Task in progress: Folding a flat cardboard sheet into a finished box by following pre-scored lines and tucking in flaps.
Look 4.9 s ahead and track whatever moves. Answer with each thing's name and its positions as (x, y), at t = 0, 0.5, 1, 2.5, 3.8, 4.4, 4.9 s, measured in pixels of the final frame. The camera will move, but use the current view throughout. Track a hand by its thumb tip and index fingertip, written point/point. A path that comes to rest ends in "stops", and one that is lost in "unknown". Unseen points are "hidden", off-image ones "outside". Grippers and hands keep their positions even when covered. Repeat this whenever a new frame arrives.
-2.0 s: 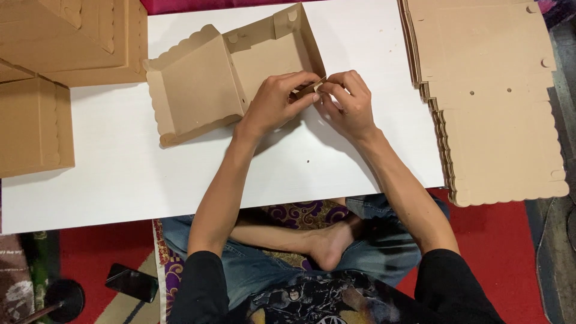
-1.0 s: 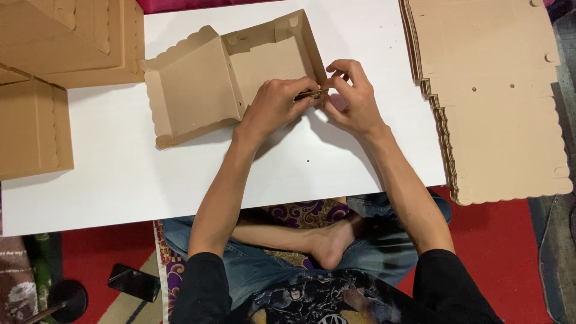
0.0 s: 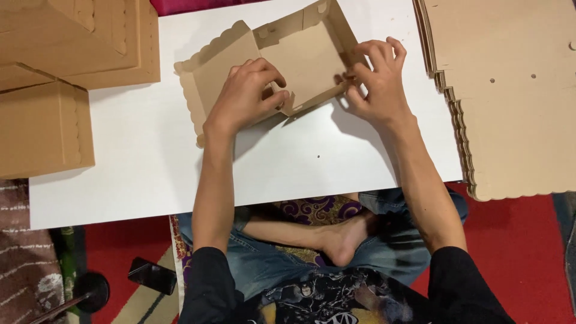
left hand: (287, 98)/(282, 91) (289, 109)/(281, 105) (287, 92)/(290, 87) (287, 93)/(290, 92) (288, 87)/(293, 88) (285, 86)/(289, 85) (288, 87)/(293, 88)
right hand: (349, 88)/(348, 84) (300, 106)/(302, 102) (301, 103)/(300, 100) (298, 109)/(296, 102) (302, 101)/(297, 100) stops

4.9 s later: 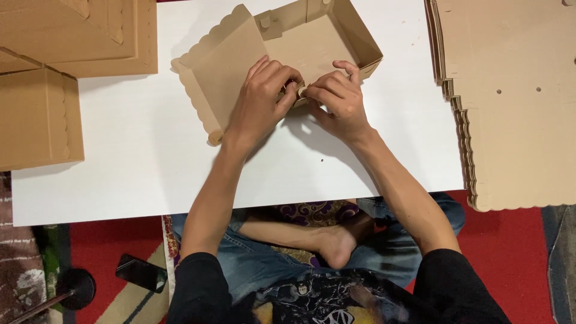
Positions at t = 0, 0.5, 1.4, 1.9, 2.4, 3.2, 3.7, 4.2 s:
left hand: (293, 84)/(298, 85) (296, 86)/(301, 87) (292, 86)/(296, 87) (296, 86)/(298, 84) (293, 86)/(295, 86) (296, 95)/(302, 87) (297, 108)/(299, 95) (296, 108)/(298, 95)

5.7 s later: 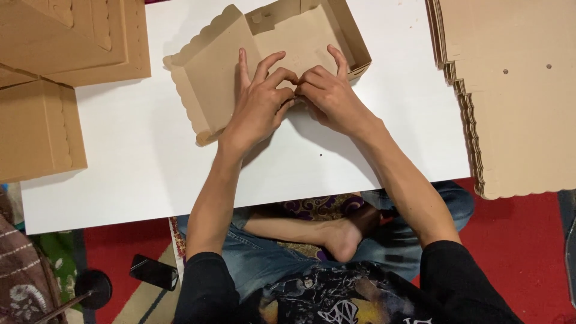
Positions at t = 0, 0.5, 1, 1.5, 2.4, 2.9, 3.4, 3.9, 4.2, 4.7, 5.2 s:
open brown cardboard box with scalloped lid: (263, 52) (265, 55) (266, 48) (267, 54) (270, 51) (270, 51) (270, 51) (313, 37) (317, 40) (316, 27) (334, 32)
left hand: (295, 103)/(295, 103) (300, 98)/(297, 98) (294, 102)/(291, 94) (297, 102)/(292, 101) (291, 105)/(292, 94) (299, 103)/(297, 99) (297, 98)/(297, 95) (292, 91)/(291, 79) (228, 83)/(245, 72) (230, 91)/(234, 87) (258, 100)/(264, 89)
right hand: (303, 97)/(298, 95) (307, 97)/(304, 95) (307, 98)/(307, 96) (307, 98)/(302, 96) (310, 95)/(304, 89) (309, 97)/(305, 93) (312, 94)/(307, 93) (326, 76)/(328, 65) (328, 75)/(323, 71) (280, 76)/(275, 65) (280, 97)/(283, 99)

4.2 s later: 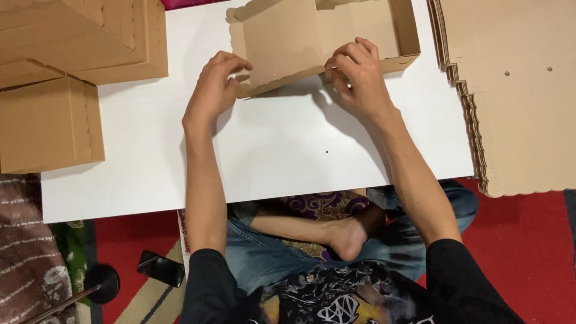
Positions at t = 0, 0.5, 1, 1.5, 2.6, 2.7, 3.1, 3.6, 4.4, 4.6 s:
open brown cardboard box with scalloped lid: (321, 38) (321, 26) (338, 30) (346, 34) stops
left hand: (234, 81)/(251, 70) (236, 89)/(241, 85) (264, 97)/(270, 87) (273, 104)/(275, 90) (279, 106)/(279, 95) (279, 106)/(280, 95) (277, 107)/(279, 96) (277, 107)/(280, 98) (277, 111)/(280, 99) (280, 118)/(280, 98)
right hand: (333, 72)/(328, 68) (286, 74)/(280, 63) (286, 95)/(289, 96) (286, 100)/(291, 105) (282, 100)/(283, 103) (282, 102)/(282, 104) (282, 101)/(283, 104) (283, 100)/(283, 103) (287, 106)/(282, 101) (288, 104)/(283, 101)

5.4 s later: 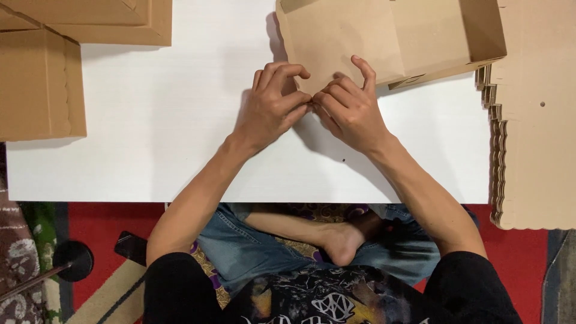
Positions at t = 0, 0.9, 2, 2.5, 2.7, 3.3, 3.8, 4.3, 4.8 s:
open brown cardboard box with scalloped lid: (394, 38) (393, 41) (396, 45) (395, 47) (395, 47) (384, 60) (365, 52) (315, 57) (289, 52)
left hand: (309, 106)/(308, 102) (314, 107)/(307, 117) (305, 111)/(304, 118) (310, 113)/(306, 115) (311, 112)/(308, 114) (328, 72)/(322, 80) (363, 5)/outside (270, 51)/(262, 34) (246, 96)/(229, 89)
right hand: (312, 100)/(315, 100) (312, 100)/(314, 103) (311, 104)/(317, 109) (312, 106)/(317, 110) (314, 104)/(317, 107) (397, 43)/(404, 58) (382, 61)/(404, 72) (412, 32)/(412, 49) (373, 57)/(378, 36)

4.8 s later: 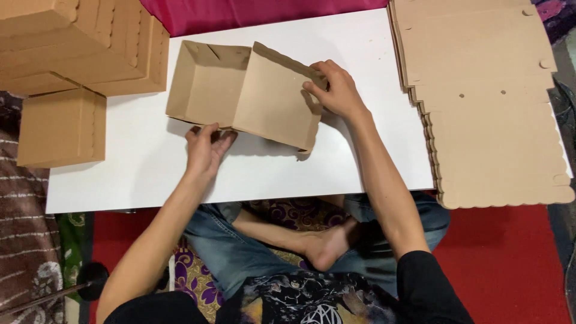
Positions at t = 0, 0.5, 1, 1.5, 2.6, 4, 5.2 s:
open brown cardboard box with scalloped lid: (243, 90) (237, 103) (215, 102) (214, 111) (209, 113) (195, 119) (203, 110)
left hand: (214, 127)/(205, 124) (286, 146)/(291, 129) (288, 105)/(291, 101) (281, 100)/(285, 95) (273, 106)/(288, 101) (268, 111)/(271, 107) (275, 99)/(278, 99)
right hand: (307, 85)/(311, 70) (316, 85)/(308, 66) (314, 98)/(298, 83) (300, 94)/(296, 91) (295, 103)/(294, 93) (278, 118)/(279, 117) (289, 103)/(286, 105)

